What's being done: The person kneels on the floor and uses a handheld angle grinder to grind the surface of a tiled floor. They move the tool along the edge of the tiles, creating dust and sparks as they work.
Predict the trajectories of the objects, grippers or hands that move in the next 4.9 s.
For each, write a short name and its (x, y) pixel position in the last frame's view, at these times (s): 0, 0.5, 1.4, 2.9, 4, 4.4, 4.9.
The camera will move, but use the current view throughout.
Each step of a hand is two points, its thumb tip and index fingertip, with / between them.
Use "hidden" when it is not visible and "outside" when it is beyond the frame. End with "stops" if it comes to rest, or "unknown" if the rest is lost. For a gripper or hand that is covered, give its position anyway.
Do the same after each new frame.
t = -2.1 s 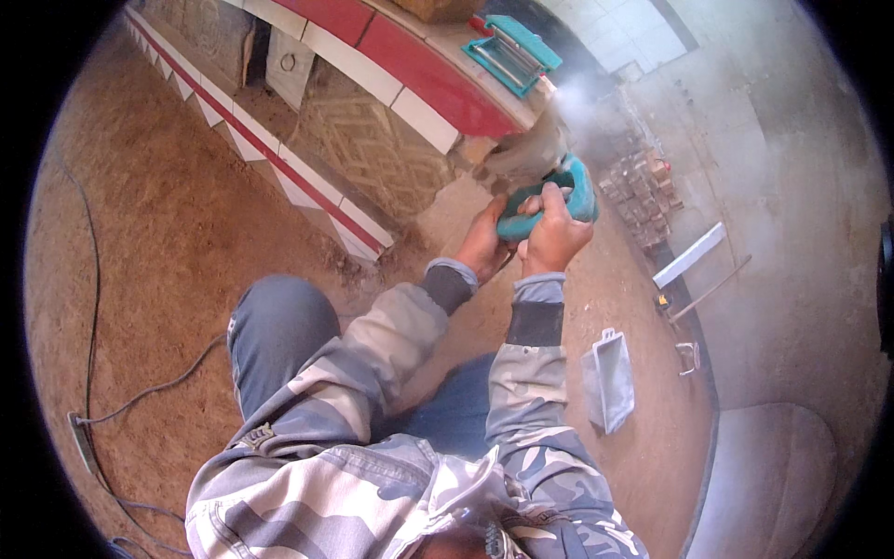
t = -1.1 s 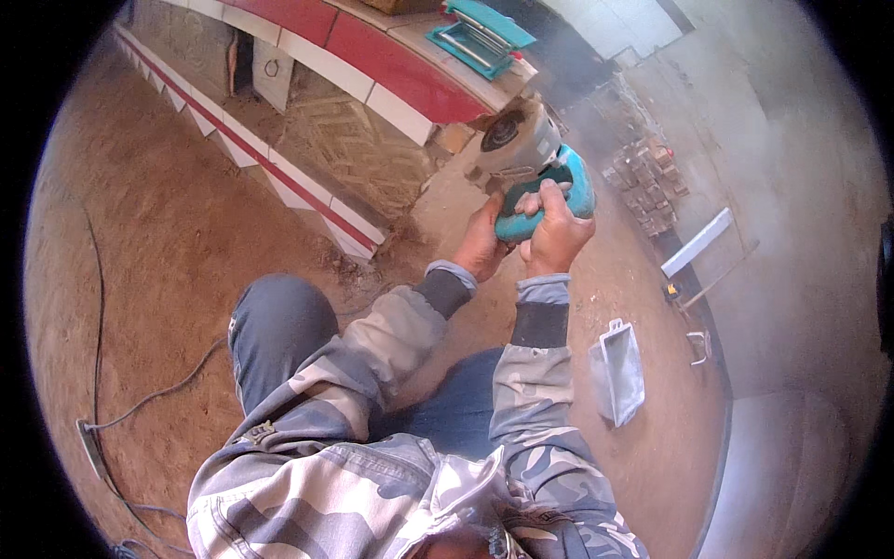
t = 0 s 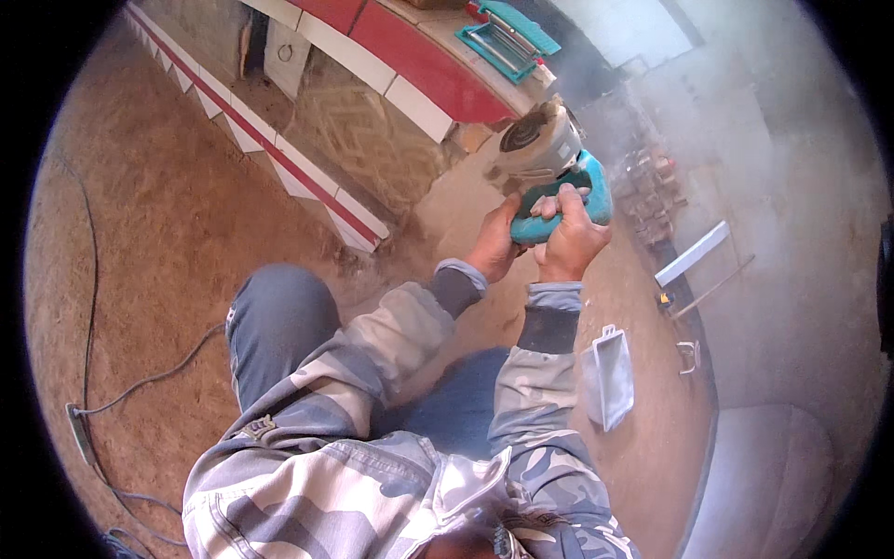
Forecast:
left hand: (513, 194)/(532, 206) (508, 194)/(527, 206) (512, 195)/(532, 206) (512, 198)/(531, 205) (520, 180)/(522, 202) (513, 176)/(515, 201) (516, 182)/(519, 209)

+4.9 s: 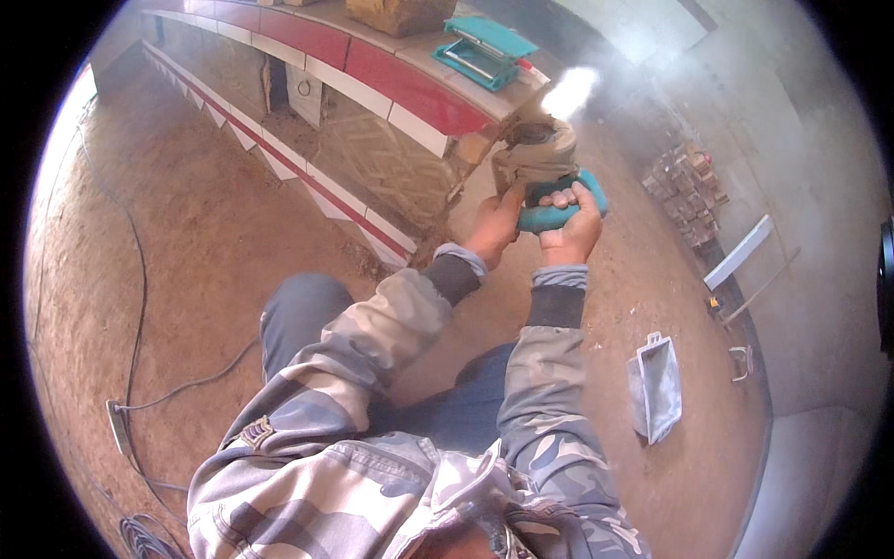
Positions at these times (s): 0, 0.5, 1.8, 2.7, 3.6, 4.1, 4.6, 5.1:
teal and gray handheld grinder: (546, 175) (547, 177) (579, 138) (577, 130) stops
left hand: (518, 185)/(525, 210) (517, 189)/(524, 212) (548, 158)/(566, 184) (550, 154)/(569, 172) (543, 155)/(563, 179) stops
right hand: (577, 184)/(577, 191) (576, 188)/(578, 196) (603, 141)/(606, 148) (599, 131)/(601, 135) (595, 132)/(600, 134) stops

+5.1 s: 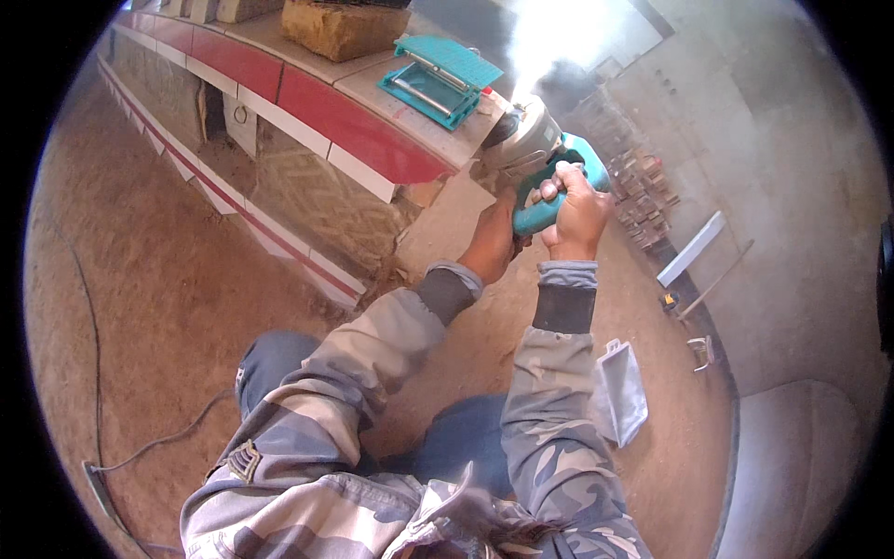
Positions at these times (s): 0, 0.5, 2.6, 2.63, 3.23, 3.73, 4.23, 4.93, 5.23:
teal and gray handheld grinder: (539, 162) (541, 160) (531, 182) (530, 179) (526, 179) (526, 180) (519, 179) (533, 195) (547, 193)
left hand: (503, 185)/(525, 213) (504, 185)/(527, 211) (504, 207)/(524, 216) (503, 205)/(524, 216) (496, 206)/(519, 224) (493, 207)/(517, 219) (491, 210)/(508, 210) (500, 215)/(521, 231) (511, 216)/(528, 240)
right hand: (562, 165)/(568, 174) (566, 166)/(571, 177) (556, 182)/(560, 190) (555, 181)/(560, 188) (551, 181)/(557, 187) (546, 187)/(550, 191) (533, 191)/(539, 194) (558, 206)/(563, 213) (579, 201)/(584, 207)

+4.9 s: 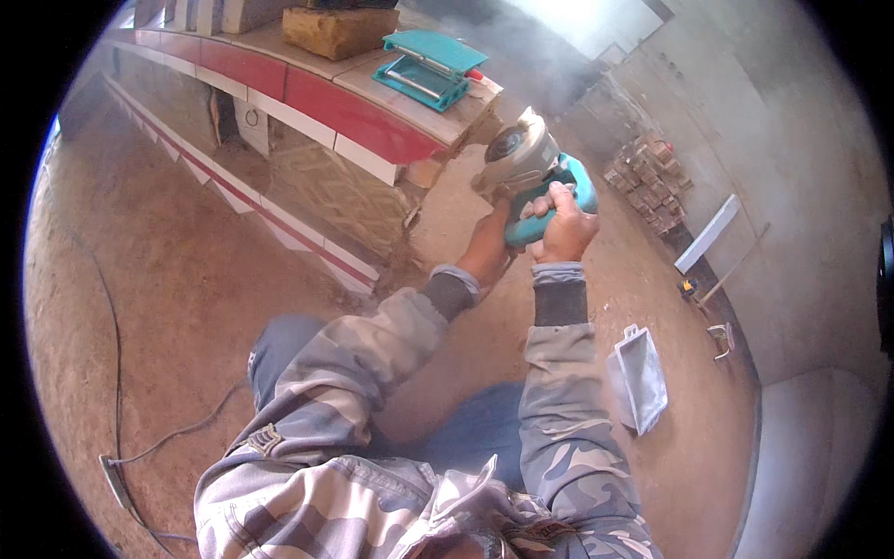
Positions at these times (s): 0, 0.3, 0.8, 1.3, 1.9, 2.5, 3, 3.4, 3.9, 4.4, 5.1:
teal and gray handheld grinder: (534, 176) (548, 174) (585, 129) (578, 111) (562, 101) (555, 106) (552, 107) (548, 112) (539, 126) (526, 137) (532, 146)
left hand: (503, 197)/(526, 213) (514, 198)/(533, 222) (572, 154)/(589, 185) (469, 67)/(442, 38) (445, 125)/(376, 109) (448, 112)/(381, 99) (449, 113)/(379, 101) (445, 117)/(381, 100) (445, 119)/(382, 102) (445, 117)/(374, 105) (444, 114)/(372, 107)
right hand: (557, 185)/(562, 192) (578, 179)/(583, 186) (615, 127)/(615, 125) (591, 110)/(600, 110) (571, 97)/(580, 96) (564, 102)/(573, 100) (561, 103)/(569, 102) (555, 108)/(562, 106) (544, 117)/(550, 117) (530, 125)/(532, 126) (533, 130)/(535, 130)

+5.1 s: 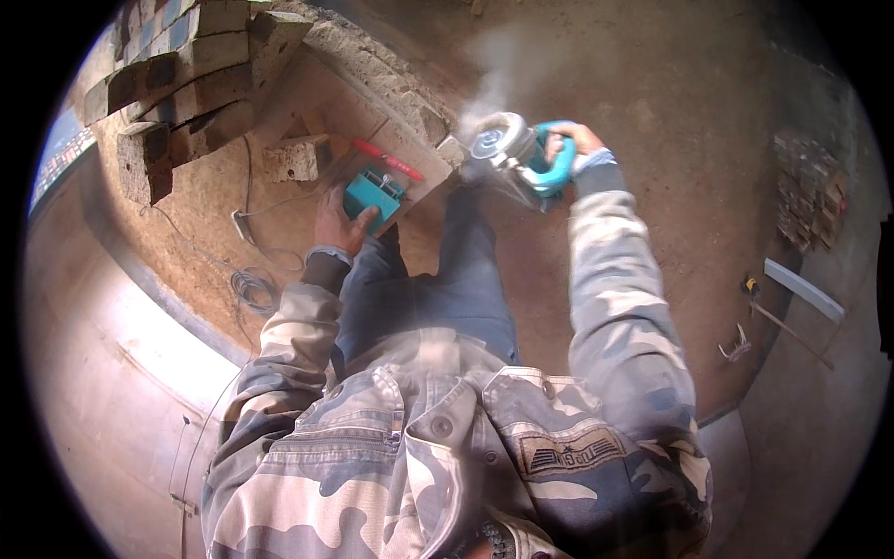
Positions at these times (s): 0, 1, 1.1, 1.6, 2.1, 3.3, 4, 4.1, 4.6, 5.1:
teal and gray handheld grinder: (520, 155) (536, 176) (538, 166) (537, 146) (529, 140) (513, 142) (512, 143) (508, 140) (563, 136) (543, 218)
left hand: (374, 211)/(346, 185) (361, 206)/(336, 182) (362, 207)/(336, 182) (461, 252)/(443, 242) (514, 160)/(531, 178) (515, 146)/(526, 168) (518, 145)/(533, 166) (519, 147)/(534, 168) (571, 151)/(582, 175) (542, 233)/(551, 256)
right hand: (547, 130)/(549, 131) (561, 164)/(566, 173) (562, 157)/(566, 164) (560, 135)/(561, 139) (547, 124)/(551, 127) (531, 124)/(538, 127) (528, 123)/(533, 124) (529, 123)/(536, 125) (584, 112)/(596, 118) (601, 207)/(589, 225)

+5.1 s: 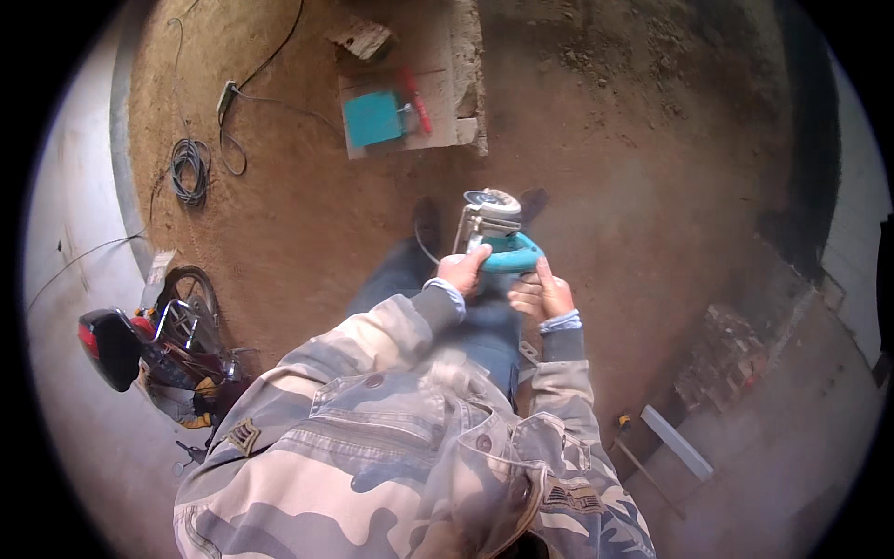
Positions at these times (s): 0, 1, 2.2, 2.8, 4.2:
teal and gray handheld grinder: (493, 235) (371, 256) (380, 255) (349, 268) (327, 243)
left hand: (486, 245)/(481, 270) (360, 269)/(368, 278) (374, 269)/(380, 283) (334, 290)/(330, 290) (310, 253)/(296, 252)
right hand: (548, 253)/(526, 267) (520, 119)/(510, 112) (461, 224)/(450, 235) (384, 284)/(370, 283) (341, 261)/(336, 268)

